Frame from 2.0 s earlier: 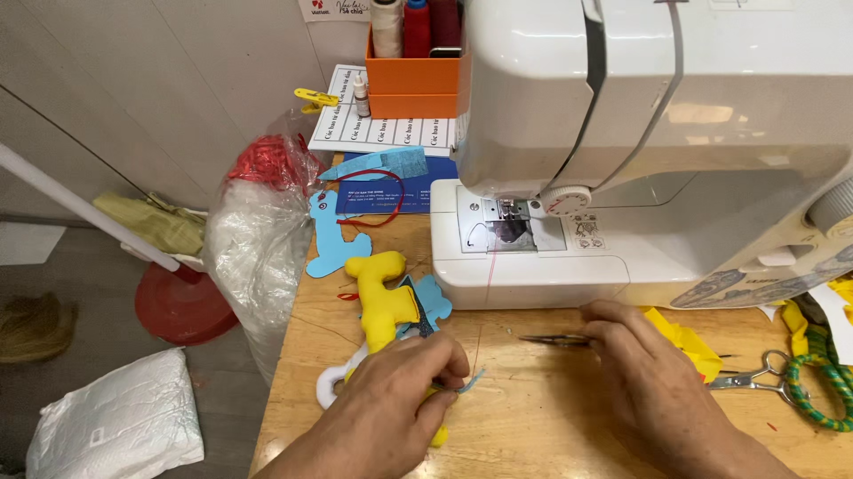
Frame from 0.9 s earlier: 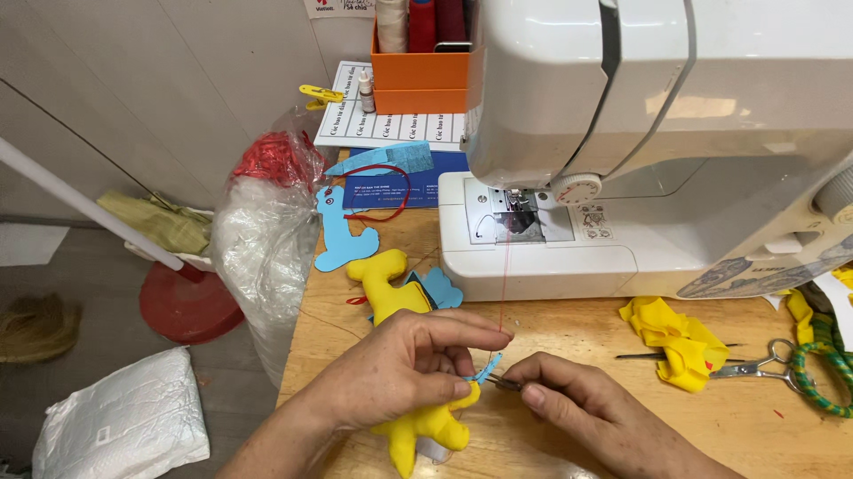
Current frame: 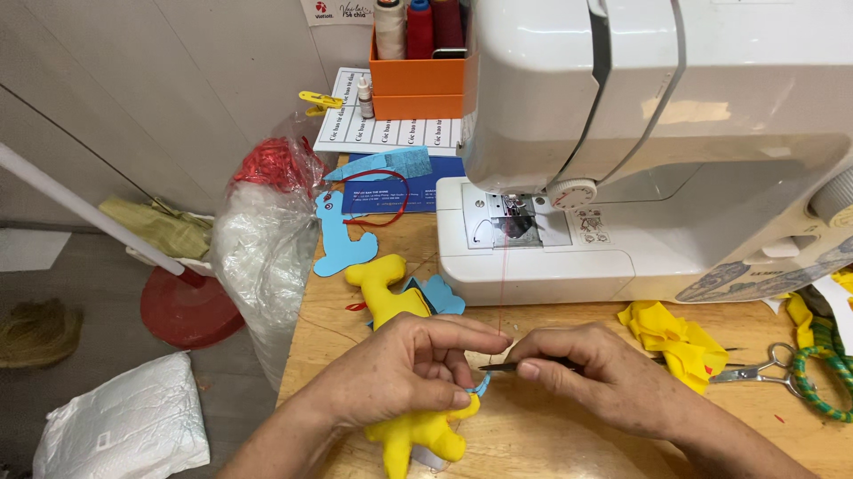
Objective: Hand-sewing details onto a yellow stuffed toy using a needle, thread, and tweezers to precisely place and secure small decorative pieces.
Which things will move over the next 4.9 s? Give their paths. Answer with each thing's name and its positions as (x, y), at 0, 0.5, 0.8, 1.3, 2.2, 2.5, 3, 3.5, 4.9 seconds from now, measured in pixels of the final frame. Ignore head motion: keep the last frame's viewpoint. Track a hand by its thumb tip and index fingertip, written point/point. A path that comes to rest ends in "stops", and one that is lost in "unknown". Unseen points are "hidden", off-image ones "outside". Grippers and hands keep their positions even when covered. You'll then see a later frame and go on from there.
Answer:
black thread snips: (520, 366) (529, 378) (574, 382) (475, 351) (472, 325) (516, 361) (584, 401) (580, 319) (630, 335)
long-necked yellow stuffed toy: (388, 295) (388, 295) (388, 295) (388, 295) (388, 295) (410, 308) (417, 323) (464, 355) (482, 386)
squat yellow stuffed toy: (417, 434) (428, 438) (428, 419) (539, 450) stops
blue paper cutout template: (437, 297) (437, 297) (437, 297) (437, 297) (422, 349) (442, 371) (460, 412) (520, 408) (517, 440)
small blue paper strip: (482, 385) (499, 394) (468, 361) hidden hidden hidden hidden hidden hidden
left hand: (471, 406)/(505, 347) (477, 404)/(515, 356) (420, 371)/(430, 342) (440, 381)/(403, 327) (389, 402)/(419, 346) (465, 404)/(446, 355) (458, 421)/(464, 341) (473, 434)/(434, 338) (495, 425)/(477, 429)
right hand: (521, 370)/(509, 377) (528, 383)/(509, 390) (550, 406)/(545, 381) (506, 345)/(475, 321) (437, 346)/(453, 340) (463, 378)/(481, 375) (542, 404)/(531, 357) (535, 338)/(520, 319) (565, 351)/(580, 363)

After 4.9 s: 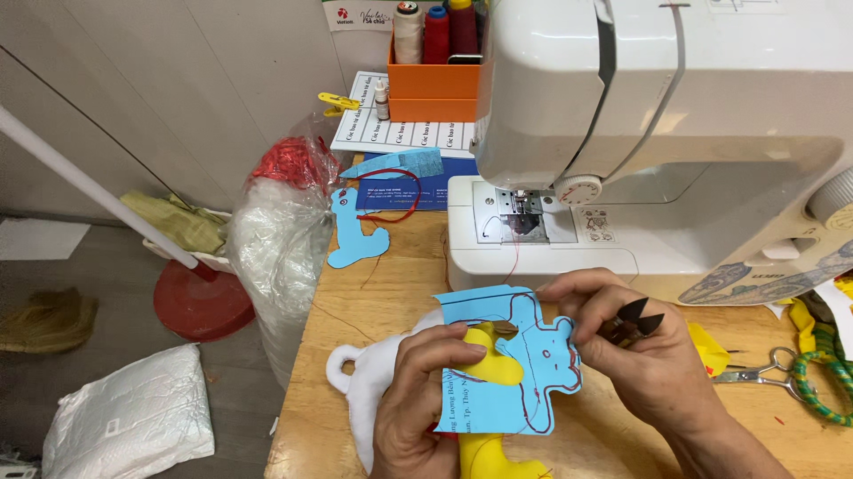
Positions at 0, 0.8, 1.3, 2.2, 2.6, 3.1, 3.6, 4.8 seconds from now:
black thread snips: (629, 323) (587, 332) (576, 332) (584, 331) (563, 312) (580, 335) (578, 334) (595, 318)
long-necked yellow stuffed toy: (488, 359) (471, 333) (481, 322) (526, 337) (537, 376) (566, 402) (572, 410) (551, 384)
blue paper cutout template: (520, 359) (528, 363) (539, 349) (554, 361) (538, 333) (524, 325) (549, 361) (547, 331)
left hand: (499, 397)/(482, 401) (522, 366)/(497, 331) (527, 351)/(511, 334) (541, 351)/(530, 342) (541, 356)/(539, 358) (555, 378)/(556, 372) (568, 387)/(560, 388) (558, 378)/(567, 373)
right hand: (568, 339)/(582, 350) (538, 330)/(543, 352) (532, 320)/(538, 349) (543, 338)/(554, 356) (533, 332)/(545, 346) (543, 353)/(551, 371) (544, 360)/(575, 375) (551, 326)/(572, 350)

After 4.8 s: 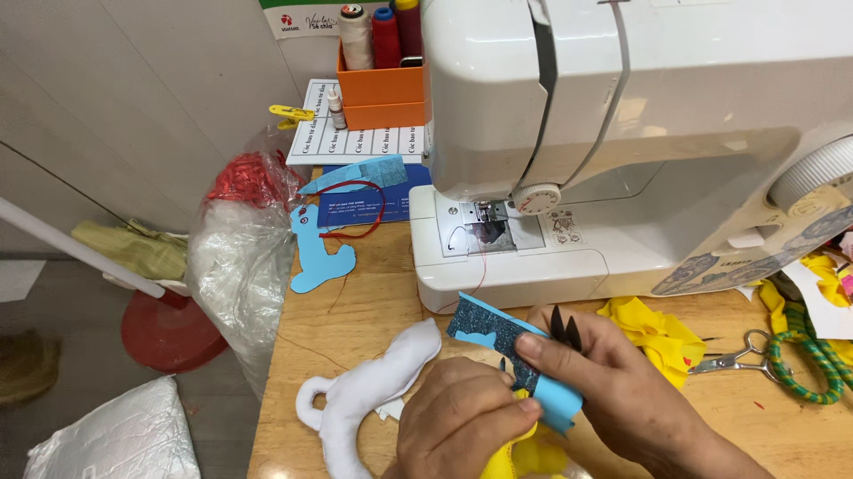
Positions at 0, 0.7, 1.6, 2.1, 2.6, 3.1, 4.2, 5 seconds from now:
black thread snips: (565, 333) (560, 322) (612, 301) (576, 399) (536, 377) hidden (483, 416) (507, 371)
long-necked yellow stuffed toy: (507, 450) (535, 408) (404, 355) (421, 347) (396, 356) (406, 355) (379, 367) (408, 365)
squat yellow stuffed toy: (544, 456) hidden (537, 406) (548, 352) stops
blue paper cutout template: (517, 353) (525, 343) (544, 315) (499, 370) (527, 320) (532, 316) (514, 383) (514, 383)
small blue paper strip: hidden hidden (533, 380) (544, 458) stops
left hand: (526, 415)/(536, 406) (547, 429)/(551, 440) (476, 356)/(460, 331) (481, 347)/(468, 337) (445, 344)/(436, 336) (451, 357)/(445, 335) (435, 359)/(420, 350) (445, 369)/(445, 355)
right hand: (521, 345)/(545, 369) (521, 337)/(526, 353) (558, 313)/(554, 324) (503, 411)/(500, 321) (520, 383)/(520, 372) (496, 387)/(495, 354) (479, 395)/(445, 370) (472, 390)/(465, 388)

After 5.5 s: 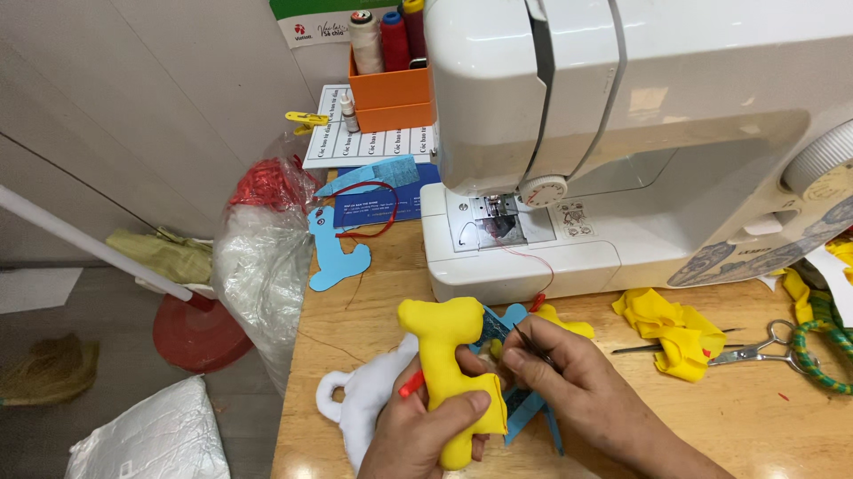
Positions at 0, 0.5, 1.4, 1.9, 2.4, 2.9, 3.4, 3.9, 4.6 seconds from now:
black thread snips: (536, 350) hidden hidden hidden hidden hidden (625, 348) (636, 340) (639, 350)
long-necked yellow stuffed toy: (448, 373) (450, 380) (465, 386) (471, 374) (433, 356) (388, 310) (378, 327) stops
squat yellow stuffed toy: (560, 327) (560, 327) (560, 327) (560, 327) (560, 327) (560, 327) (546, 355) (588, 355) (591, 351)
blue paper cutout template: (513, 359) (513, 359) (513, 359) (513, 359) (513, 359) (513, 359) (544, 429) (502, 430) (560, 446)
small blue paper strip: (553, 431) (553, 431) (553, 431) (553, 431) (553, 431) (553, 431) (579, 456) (637, 449) hidden
left hand: (485, 392)/(479, 364) (494, 407)/(503, 359) (511, 425)/(522, 348) (477, 384)/(480, 326) (437, 375)/(412, 328) (384, 321)/(373, 306) (509, 381)/(507, 396) (499, 428)/(474, 419) (574, 392)/(557, 391)
right hand: (508, 355)/(513, 372) (585, 345)/(540, 341) (571, 389)/(541, 391) unknown

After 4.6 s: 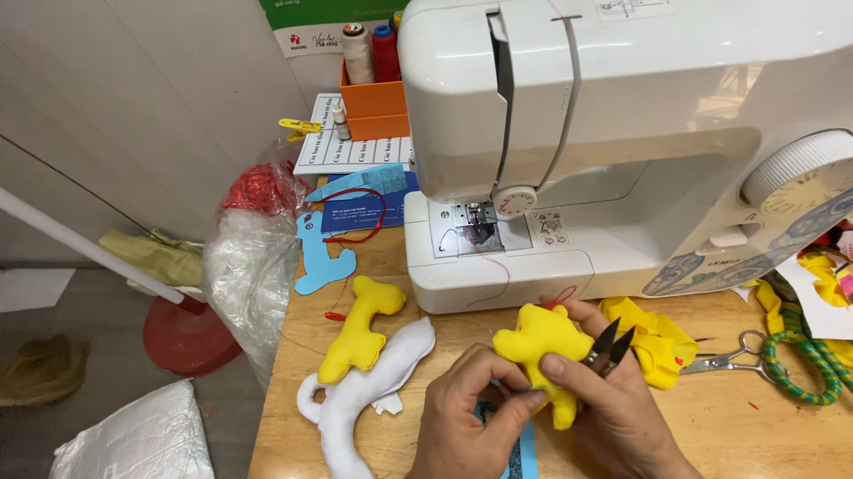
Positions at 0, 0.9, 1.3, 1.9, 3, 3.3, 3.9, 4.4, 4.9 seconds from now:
black thread snips: (606, 353) (618, 346) (647, 356) (625, 392) (633, 369) (636, 369) (650, 363) (634, 347) (633, 368)
squat yellow stuffed toy: (546, 349) (559, 337) (581, 329) (574, 358) (590, 340) (596, 341) (608, 338) (601, 301) (539, 319)
small blue paper strip: hidden (539, 412) (535, 384) (528, 382) (520, 372) (522, 372) (529, 370) (557, 351) (514, 350)
left hand: (541, 392)/(524, 390) (536, 401)/(543, 401) (531, 395)/(519, 383) (517, 360)/(518, 376) (506, 361)/(509, 383) (507, 362)/(508, 384) (517, 363)/(516, 379) (548, 377)/(547, 355) (516, 383)/(519, 384)
right hand: (552, 357)/(552, 296) (549, 359)/(570, 293) (558, 357)/(612, 289) (548, 371)/(556, 345) (546, 361)/(564, 328) (551, 363)/(568, 325) (561, 360)/(571, 327) (568, 332)/(575, 295) (579, 366)/(576, 330)

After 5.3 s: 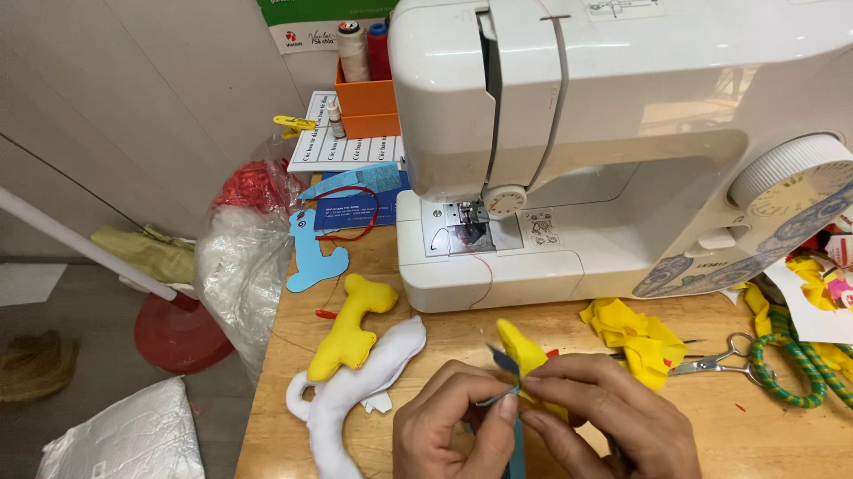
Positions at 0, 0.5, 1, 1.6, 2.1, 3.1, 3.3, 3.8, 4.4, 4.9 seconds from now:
black thread snips: (619, 398) (616, 441) (596, 410) (590, 376) (585, 382) (587, 398) (585, 396) (602, 399) (585, 401) (587, 394)
squat yellow stuffed toy: (530, 366) (528, 441) (542, 465) (542, 432) (542, 442) (534, 444) (532, 445) (532, 434) (532, 448) hidden
small blue paper strip: (505, 373) (511, 404) (518, 402) (514, 378) (518, 372) (521, 362) (520, 358) (518, 367) (530, 389) (534, 401)
left hand: (512, 396)/(516, 404) (514, 405)/(513, 423) (509, 393)/(510, 415) (505, 405)/(517, 387) (502, 387)/(504, 399) (501, 397)/(496, 403) (499, 396)/(495, 403) (499, 394)/(500, 398) (507, 402)/(506, 403) (521, 403)/(514, 424)
right hand: (528, 414)/(527, 384) (541, 420)/(538, 415) (539, 407)/(540, 413) (547, 387)/(526, 346) (524, 404)/(534, 387) (517, 403)/(538, 418) (514, 402)/(529, 412) (535, 398)/(531, 381) (531, 393)/(534, 400) (539, 383)/(542, 402)

